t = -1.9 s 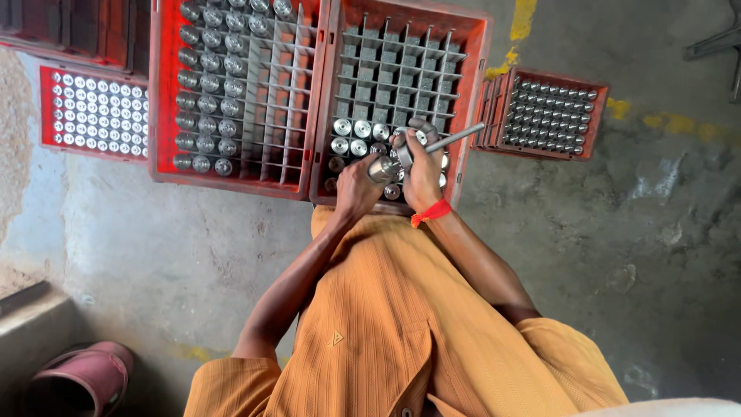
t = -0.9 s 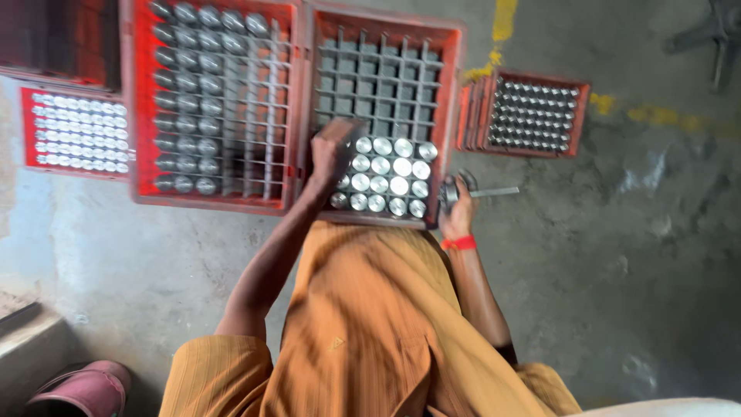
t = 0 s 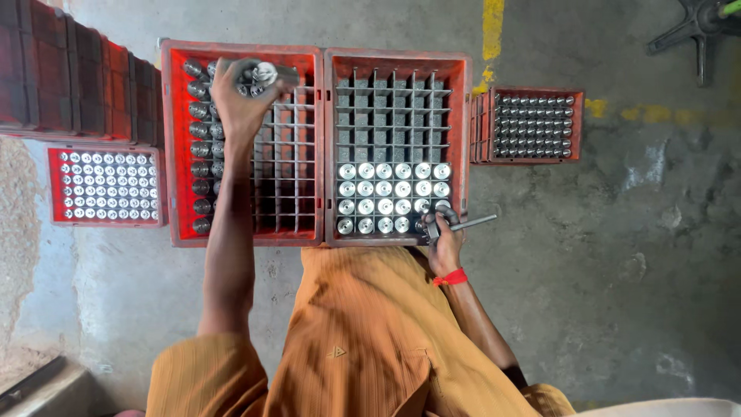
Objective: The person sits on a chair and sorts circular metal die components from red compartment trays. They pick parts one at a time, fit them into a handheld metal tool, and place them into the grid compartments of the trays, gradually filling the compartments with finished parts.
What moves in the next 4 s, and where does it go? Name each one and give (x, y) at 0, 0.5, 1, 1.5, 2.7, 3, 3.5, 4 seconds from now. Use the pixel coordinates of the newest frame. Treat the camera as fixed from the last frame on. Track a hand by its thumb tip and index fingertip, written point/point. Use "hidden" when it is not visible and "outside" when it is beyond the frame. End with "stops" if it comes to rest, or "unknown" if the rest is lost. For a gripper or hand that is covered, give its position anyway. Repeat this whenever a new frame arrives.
metal gauge tool with rod: (446, 227) (419, 185) (437, 183) (443, 208) (413, 197) (431, 189) (446, 203) (439, 231)
cylindrical metal die: (265, 75) (390, 210) (376, 204) (346, 152) stops
cylindrical metal die: (260, 91) (260, 91) (260, 91) (260, 91) (389, 214) (392, 211) (366, 152) (366, 152)
left hand: (287, 80)/(266, 64) (396, 220)/(387, 203) (383, 212)/(370, 191) (298, 141)/(303, 134) (393, 226)/(387, 211) (396, 224)/(389, 213) (327, 136)/(338, 136) (269, 72)/(249, 60)
right hand: (437, 213)/(438, 207) (406, 175)/(406, 168) (426, 170)/(425, 164) (434, 194)/(435, 189) (397, 182)/(398, 177) (422, 175)/(420, 170) (438, 191)/(439, 186) (434, 219)/(435, 215)

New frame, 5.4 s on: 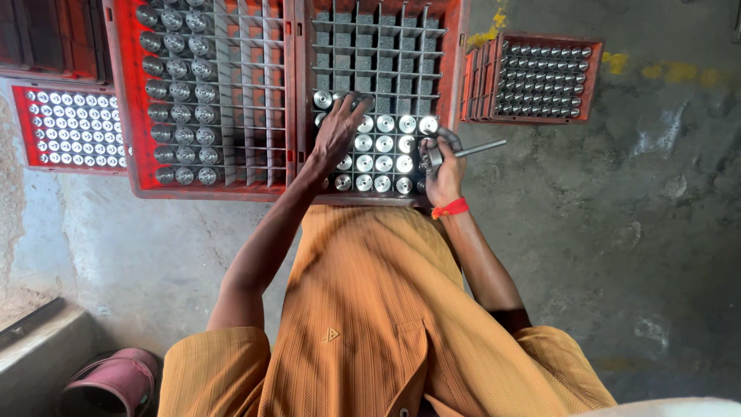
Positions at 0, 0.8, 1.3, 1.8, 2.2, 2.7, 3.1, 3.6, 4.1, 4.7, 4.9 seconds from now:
metal gauge tool with rod: (447, 154) (420, 174) (401, 151) (430, 155) (451, 161) (432, 169) (425, 177) (411, 163) (443, 163) (471, 169) (465, 172)
cylindrical metal die: (206, 136) (193, 143) (357, 173) (392, 172) (383, 103) stops
cylindrical metal die: (208, 156) (208, 156) (208, 156) (208, 156) (208, 156) (209, 156) (172, 153) (385, 182) (418, 179) (410, 103) (410, 103)
left hand: (352, 114)/(369, 97) (213, 142)/(188, 132) (364, 181)/(358, 161) (395, 188)/(385, 164) (367, 116)/(392, 98) (227, 155)/(205, 148) (196, 168)/(184, 147) (391, 197)/(386, 176) (421, 199)/(419, 179) (356, 138)/(366, 120) (245, 164)/(239, 143)
right hand: (440, 139)/(442, 132) (409, 160)/(410, 155) (386, 139)/(386, 133) (422, 142)/(421, 137) (443, 147)/(446, 140) (424, 155)/(426, 150) (413, 163)/(413, 158) (397, 146)/(399, 141) (431, 149)/(431, 140) (465, 153)/(469, 148) (458, 156)/(462, 150)

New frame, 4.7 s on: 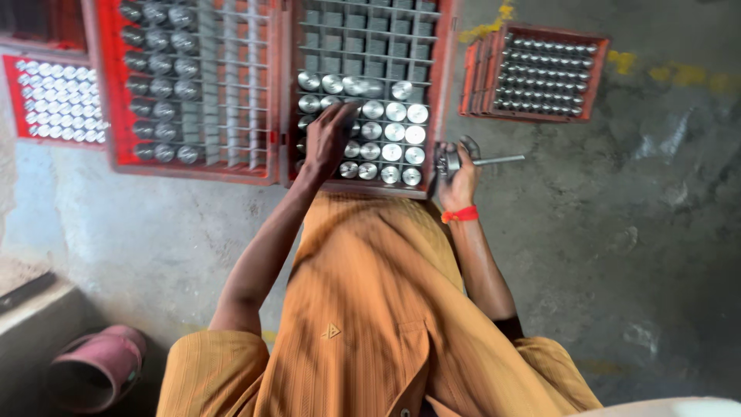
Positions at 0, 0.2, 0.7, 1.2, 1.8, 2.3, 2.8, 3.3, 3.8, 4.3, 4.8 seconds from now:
metal gauge tool with rod: (463, 162) (457, 166) (421, 156) (395, 147) (420, 147) (453, 152) (422, 151) (399, 158) (381, 154) (438, 142) (419, 164)
cylindrical metal die: (188, 155) (188, 155) (186, 152) (286, 124) (391, 164) (422, 91) stops
cylindrical metal die: (186, 90) (186, 90) (186, 90) (186, 90) (186, 90) (186, 90) (186, 90) (211, 104) (361, 169) (314, 60) (308, 64)
left hand: (345, 124)/(355, 106) (231, 145)/(225, 123) (208, 154)/(187, 148) (302, 140)/(302, 119) (398, 182)/(389, 154) (388, 105)/(395, 94) (213, 93)/(188, 72) (244, 102)/(244, 100) (370, 187)/(360, 173) (313, 66)/(319, 34) (214, 71)/(188, 52)
right hand: (458, 146)/(462, 141) (450, 148)/(455, 142) (411, 141)/(414, 137) (386, 131)/(387, 126) (412, 131)/(411, 124) (447, 137)/(449, 132) (413, 135)/(416, 130) (389, 145)/(390, 139) (364, 138)/(365, 132) (433, 125)/(435, 118) (412, 148)/(414, 143)

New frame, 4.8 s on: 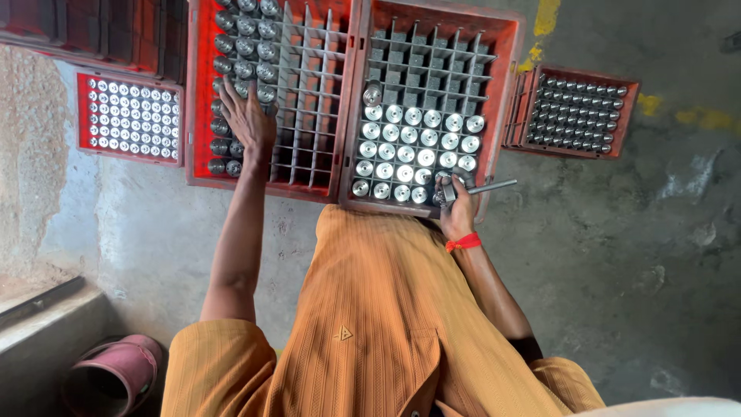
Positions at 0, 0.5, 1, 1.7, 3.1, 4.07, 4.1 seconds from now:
metal gauge tool with rod: (460, 191) (439, 187) (429, 180) (469, 177) (431, 164) (471, 184) (471, 186)
cylindrical metal die: (265, 95) (288, 109) (408, 193) (375, 60) (379, 69) stops
cylindrical metal die: (266, 73) (266, 73) (266, 73) (266, 73) (401, 182) (386, 35) (388, 37)
left hand: (278, 97)/(257, 79) (312, 120)/(310, 107) (409, 211)/(403, 197) (370, 79)/(378, 37) (403, 196)/(400, 181) (377, 81)/(387, 50) (384, 93)/(390, 61)
right hand: (454, 176)/(456, 171) (430, 174)/(432, 169) (417, 164)/(418, 158) (463, 161)/(466, 156) (418, 148)/(420, 143) (466, 169)/(469, 163) (466, 171)/(468, 165)

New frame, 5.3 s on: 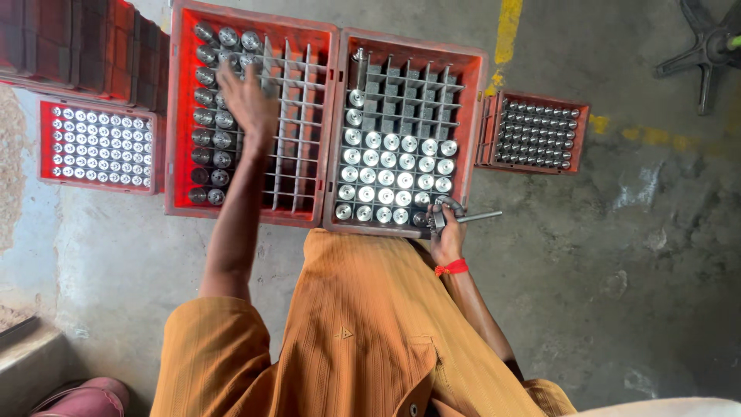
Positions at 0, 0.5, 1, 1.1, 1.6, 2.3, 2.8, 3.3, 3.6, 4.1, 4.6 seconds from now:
metal gauge tool with rod: (449, 219) (436, 219) (408, 182) (406, 190) (476, 180) (456, 217) (445, 218) (422, 198) (411, 183) (463, 183) (447, 215)
cylindrical metal die: hidden (237, 95) (382, 200) (386, 203) (372, 135) (374, 120) stops
cylindrical metal die: (250, 63) (250, 63) (250, 63) (250, 63) (250, 63) (250, 63) (250, 63) (312, 131) (386, 200) (371, 135) (359, 58)
left hand: (271, 74)/(257, 61) (258, 101)/(236, 89) (385, 212)/(380, 193) (386, 216)/(382, 198) (370, 148)/(369, 122) (368, 76)/(353, 43) (263, 67)/(240, 47) (331, 137)/(330, 142) (386, 214)/(385, 195) (379, 144)/(365, 122) (296, 58)/(299, 45)
right hand: (444, 203)/(444, 199) (428, 203)/(430, 198) (396, 167)/(397, 162) (393, 172)/(395, 168) (471, 163)/(475, 157) (452, 201)/(456, 195) (441, 204)/(444, 199) (415, 187)/(416, 180) (402, 169)/(404, 164) (458, 167)/(462, 160) (442, 199)/(444, 194)

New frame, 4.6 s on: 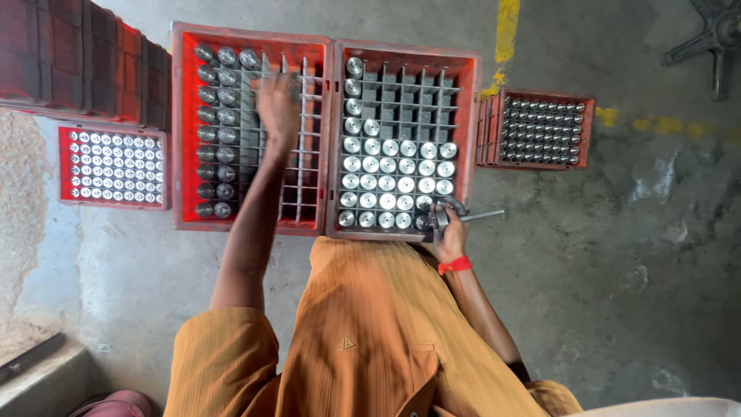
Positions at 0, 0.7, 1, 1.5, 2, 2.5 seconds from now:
metal gauge tool with rod: (452, 217) (439, 230) (418, 197) (417, 198) (467, 192) (449, 206)
cylindrical metal die: (248, 58) (238, 73) (367, 180) (398, 214) (367, 106) (380, 105)
left hand: (294, 71)/(296, 58) (256, 80)/(231, 63) (381, 190)/(375, 179) (407, 233)/(399, 216) (358, 115)/(379, 94) (242, 173)/(215, 165)
right hand: (446, 201)/(448, 196) (434, 214)/(436, 210) (410, 185)/(413, 176) (406, 185)/(405, 179) (461, 177)/(464, 172) (442, 190)/(444, 185)

